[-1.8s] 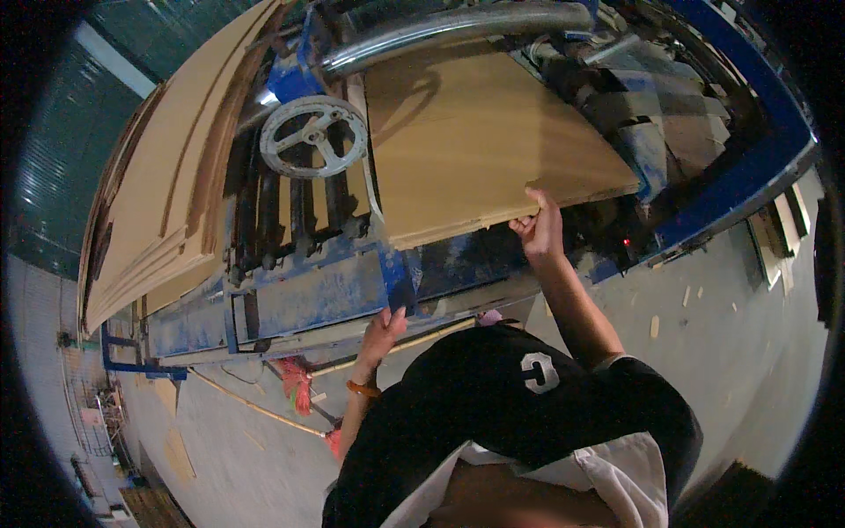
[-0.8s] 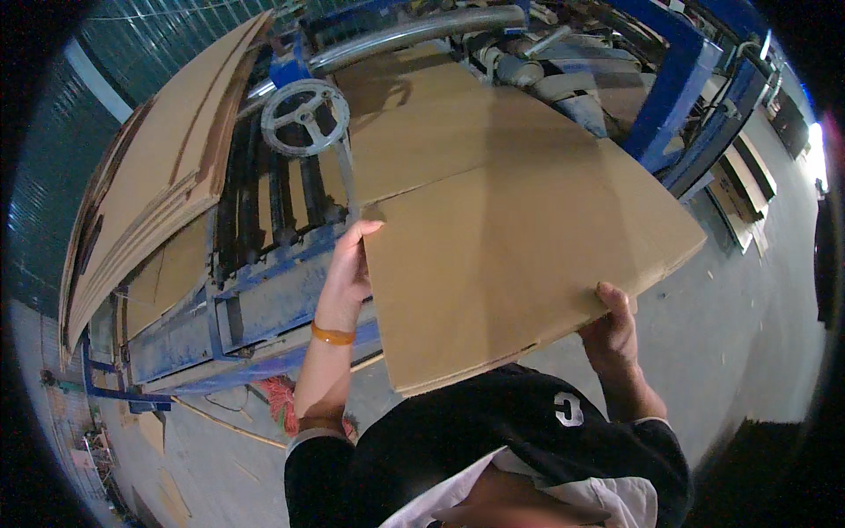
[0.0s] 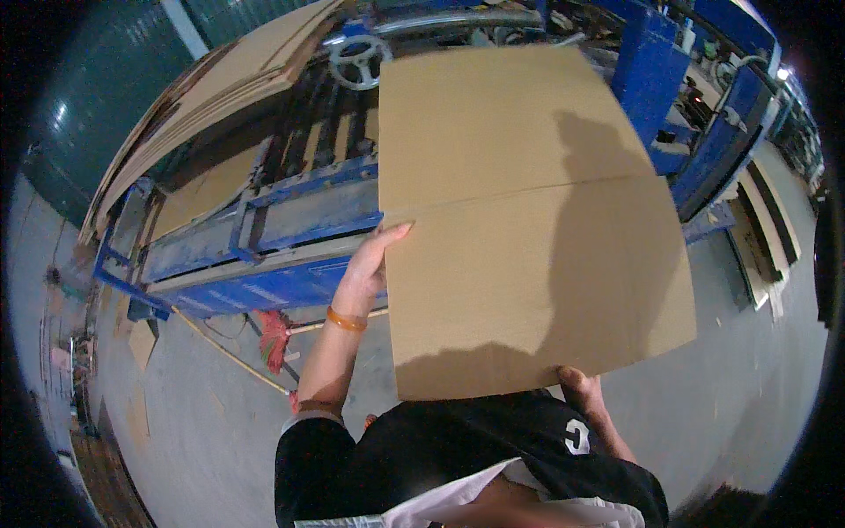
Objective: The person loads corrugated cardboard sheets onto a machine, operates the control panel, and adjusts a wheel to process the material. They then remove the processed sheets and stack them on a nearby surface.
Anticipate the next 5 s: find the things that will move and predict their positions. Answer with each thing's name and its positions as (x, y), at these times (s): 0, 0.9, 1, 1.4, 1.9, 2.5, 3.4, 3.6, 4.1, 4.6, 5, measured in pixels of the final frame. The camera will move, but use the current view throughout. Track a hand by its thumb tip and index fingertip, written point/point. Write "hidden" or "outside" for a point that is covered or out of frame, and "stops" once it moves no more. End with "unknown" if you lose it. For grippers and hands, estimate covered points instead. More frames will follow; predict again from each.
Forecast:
bundle of cardboard sheets: (522, 211) (212, 63) (200, 60) (236, 56) stops
creased cardboard sheet: hidden (447, 72) (447, 72) (447, 72) (447, 72) (452, 74) (475, 97) (473, 98) (470, 64) (458, 85) (455, 85)
left hand: (403, 224)/(415, 224) (149, 103)/(149, 98) (154, 110)/(148, 106) (163, 145)/(167, 153) (281, 248)/(276, 246) (359, 180)/(360, 178) (434, 98)/(430, 98) (432, 99)/(429, 99) (427, 65)/(422, 60) (432, 137)/(429, 137) (379, 139)/(383, 141)
right hand: (556, 376)/(554, 355) (433, 182)/(431, 184) (446, 175)/(445, 181) (479, 128)/(474, 132) (487, 109)/(482, 110) (481, 109)/(482, 114) (481, 138)/(479, 146) (480, 136)/(477, 143) (470, 75)/(467, 82) (475, 107)/(475, 119) (485, 117)/(479, 122)

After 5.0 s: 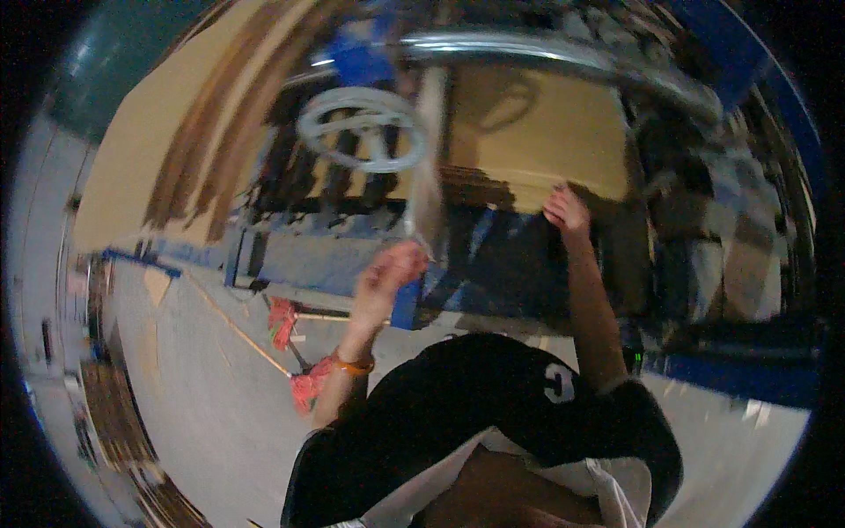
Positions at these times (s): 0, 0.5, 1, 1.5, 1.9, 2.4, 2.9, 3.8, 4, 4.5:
left hand: (391, 262)/(400, 247) (193, 282)/(206, 252) (455, 269)/(464, 259) (451, 272)/(457, 263) (452, 274)/(459, 266) (410, 266)/(414, 257) (475, 168)/(455, 154) (386, 179)/(370, 153) (295, 152)/(293, 142) (302, 105)/(338, 119)
right hand: (565, 189)/(555, 188) (606, 179)/(609, 178) (632, 186)/(629, 186) (624, 187)/(622, 190) (625, 189)/(621, 193) (630, 186)/(622, 184) (623, 196)/(621, 201) (586, 123)/(579, 114) (426, 95)/(430, 79) (363, 102)/(381, 81)

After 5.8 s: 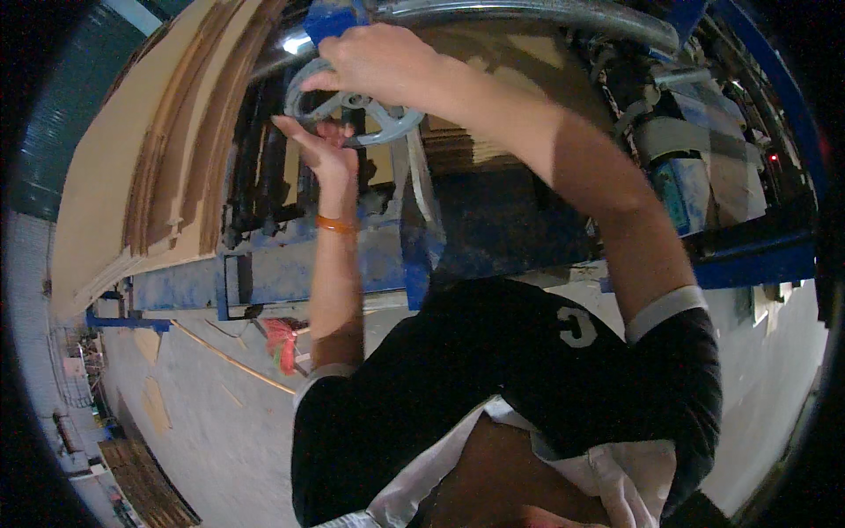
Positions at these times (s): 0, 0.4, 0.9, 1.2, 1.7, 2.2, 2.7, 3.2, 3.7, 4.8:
left hand: (268, 117)/(313, 116) (285, 142)/(335, 130) (316, 54)/(314, 81) (273, 78)/(288, 77) (270, 124)/(309, 117) (280, 121)/(308, 125) (283, 54)/(290, 68) (313, 42)/(310, 75) (306, 44)/(309, 71) (269, 63)/(284, 70)
right hand: (313, 88)/(349, 60) (295, 113)/(318, 83) (387, 84)/(383, 95) (354, 79)/(387, 73) (306, 99)/(360, 68) (308, 91)/(359, 63) (342, 78)/(382, 67) (343, 81)/(372, 64) (352, 83)/(379, 78) (437, 71)/(446, 65)

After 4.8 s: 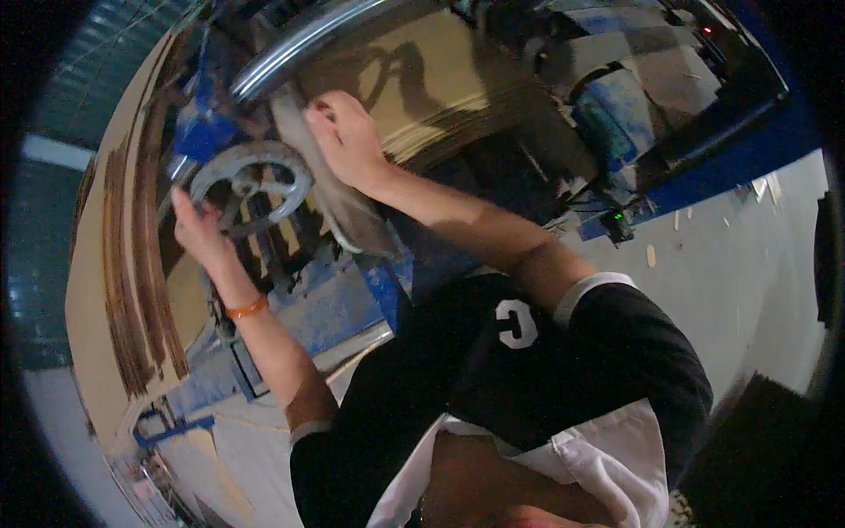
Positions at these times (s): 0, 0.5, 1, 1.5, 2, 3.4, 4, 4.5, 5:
left hand: (175, 191)/(192, 185) (172, 196)/(194, 194) (178, 183)/(205, 191) (175, 188)/(204, 195) (174, 186)/(205, 196) (176, 185)/(207, 205) (172, 186)/(196, 188) (174, 186)/(197, 194) (171, 189)/(197, 195)
right hand: (308, 127)/(317, 113) (462, 97)/(469, 101) (435, 125)/(446, 113) (427, 136)/(437, 116) (419, 110)/(423, 110) (407, 109)/(407, 107) (403, 118)/(406, 114) (406, 124)/(409, 148) (370, 141)/(371, 171)

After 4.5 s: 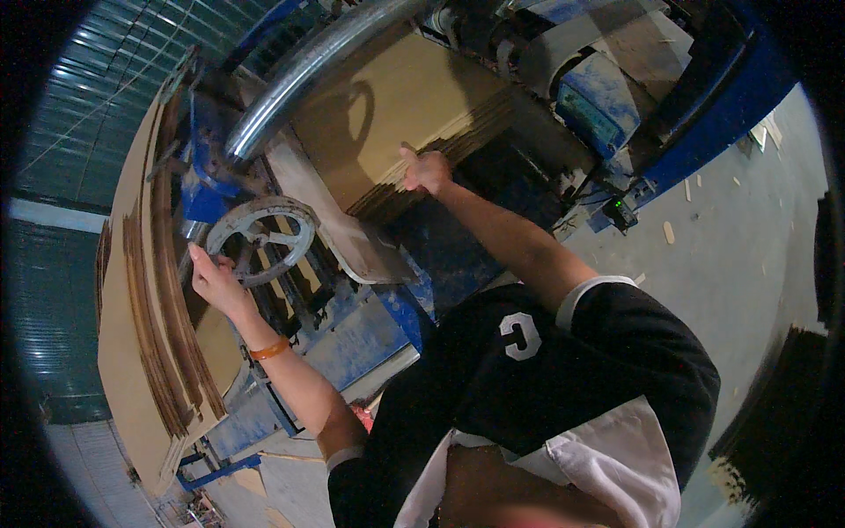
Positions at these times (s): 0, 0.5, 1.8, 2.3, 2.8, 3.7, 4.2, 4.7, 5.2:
gray metal handwheel: (261, 240) (260, 241) (256, 243) (259, 239) (264, 232) (298, 230) (263, 234) stops
left hand: (189, 245)/(212, 249) (187, 249)/(212, 251) (184, 251)/(201, 243) (194, 269)/(207, 251) (225, 247)/(207, 247) (234, 255)/(194, 249) (205, 264)/(205, 256) (194, 278)/(205, 262) (193, 281)/(207, 265)
right hand: (399, 151)/(407, 174) (366, 176)/(373, 203) (247, 234)/(263, 223) (230, 245)/(255, 222) (226, 227)/(263, 215) (434, 158)/(432, 168) (400, 196)/(396, 201) (376, 166)/(358, 176) (407, 178)/(397, 181)

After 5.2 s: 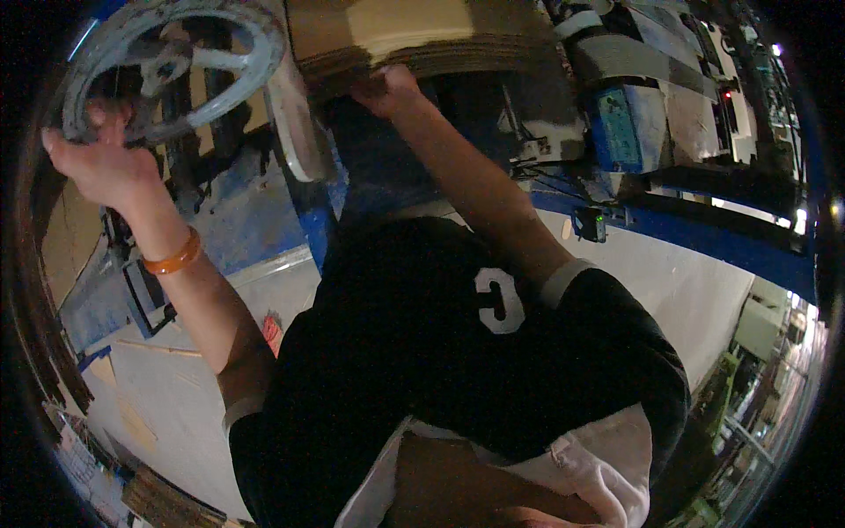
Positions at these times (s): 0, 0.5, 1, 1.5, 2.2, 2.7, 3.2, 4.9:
gray metal handwheel: (172, 69) (164, 74) (165, 73) (164, 71) (161, 75) (153, 80) stops
left hand: (53, 135)/(80, 105) (53, 138)/(69, 109) (49, 136)/(70, 108) (48, 132)/(74, 95) (49, 133)/(80, 97) (48, 136)/(66, 111) stops
right hand: (379, 57)/(363, 55) (466, 12)/(438, 12) (423, 36)/(432, 30) (445, 14)/(433, 13) (467, 21)/(449, 38) (438, 19)/(429, 33) (444, 55)/(437, 55) (419, 49)/(422, 48)

